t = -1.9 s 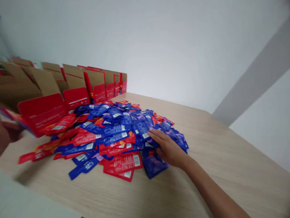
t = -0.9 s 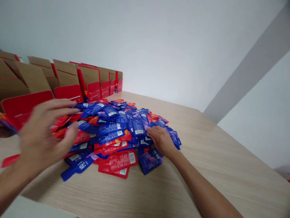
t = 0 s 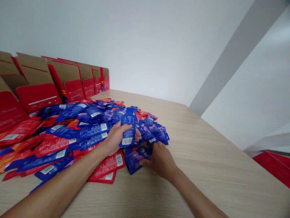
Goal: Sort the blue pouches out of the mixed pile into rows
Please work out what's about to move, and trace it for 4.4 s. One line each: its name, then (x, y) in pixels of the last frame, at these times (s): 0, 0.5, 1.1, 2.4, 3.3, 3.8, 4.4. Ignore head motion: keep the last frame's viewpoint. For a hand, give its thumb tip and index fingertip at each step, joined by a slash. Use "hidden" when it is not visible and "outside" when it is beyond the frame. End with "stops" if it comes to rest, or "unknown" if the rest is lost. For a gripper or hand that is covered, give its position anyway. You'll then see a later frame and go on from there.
bunch of blue pouches: (128, 130) (142, 150) (157, 174) (153, 159) (148, 160) (149, 159) (153, 156)
blue pouch: (137, 159) (150, 164) (168, 171) (158, 189) (158, 189) (158, 189) hidden
left hand: (135, 125)/(134, 131) (157, 158)/(146, 138) (155, 201)/(163, 169) (155, 155)/(158, 155) (155, 155)/(152, 151) (156, 155)/(151, 148) (153, 159)/(154, 151)

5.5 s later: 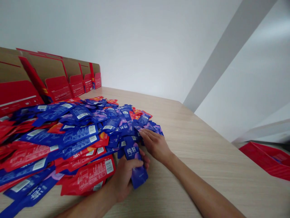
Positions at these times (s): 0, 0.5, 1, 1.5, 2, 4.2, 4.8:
bunch of blue pouches: (135, 162) (133, 160) (136, 162) (142, 162) (140, 170) (139, 162) (145, 178)
left hand: (146, 163)/(143, 155) (144, 151)/(140, 150) (145, 166)/(143, 154) (149, 153)/(144, 152) (149, 168)/(146, 155) (150, 167)/(144, 149) (153, 176)/(145, 147)
right hand: (144, 138)/(136, 133) (146, 179)/(134, 169) (144, 129)/(149, 126) (149, 153)/(149, 158) (147, 124)/(137, 117) (172, 139)/(181, 139) (151, 179)/(155, 154)

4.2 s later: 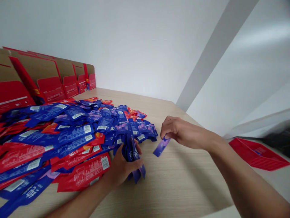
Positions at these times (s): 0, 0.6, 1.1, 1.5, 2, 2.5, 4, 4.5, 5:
bunch of blue pouches: (133, 157) (139, 172) (145, 173) (143, 159) (149, 166) (151, 159) (157, 156) (164, 157) (173, 154)
left hand: (143, 161)/(137, 145) (146, 169)/(139, 144) (147, 164)/(142, 149) (145, 161)/(141, 147) (148, 161)/(148, 153) (150, 156)/(147, 148) (154, 146)/(148, 140) (153, 159)/(152, 148) (165, 155)/(165, 153)
right hand: (162, 134)/(169, 133) (144, 172)/(148, 149) (150, 179)/(152, 166) (172, 158)/(177, 161) (151, 167)/(157, 152) (151, 161)/(163, 146) (160, 151)/(161, 146) (151, 177)/(152, 156) (163, 164)/(165, 148)

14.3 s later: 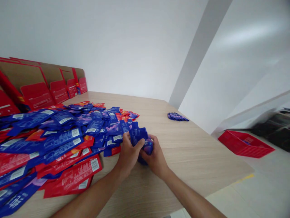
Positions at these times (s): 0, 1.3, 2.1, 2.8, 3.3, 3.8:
bunch of blue pouches: (142, 143) (143, 147) (127, 149) (123, 157) (123, 159) (127, 166)
blue pouch: hidden hidden (153, 145) (148, 143) (147, 139) (152, 136)
left hand: (142, 138)/(133, 133) (123, 134)/(125, 136) (132, 132)/(132, 133) (129, 142)/(124, 141) (128, 146)/(122, 141) (131, 158)/(132, 148)
right hand: (140, 149)/(146, 137) (141, 151)/(145, 145) (154, 138)/(149, 143) (149, 148)/(149, 140) (132, 155)/(130, 153) (146, 135)/(151, 140)

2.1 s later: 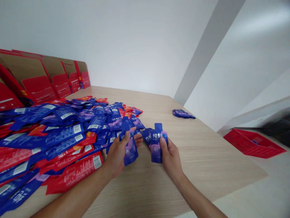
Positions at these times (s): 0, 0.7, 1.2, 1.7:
bunch of blue pouches: (130, 147) (125, 156) (126, 158) (130, 165)
blue pouch: (157, 144) (152, 141) (152, 137) (156, 134)
left hand: (135, 130)/(135, 130) (132, 141)/(127, 139) (131, 145)/(124, 139) (135, 157)/(135, 146)
right hand: (158, 137)/(153, 142) (152, 146)/(153, 138) (135, 154)/(133, 151) (150, 132)/(155, 138)

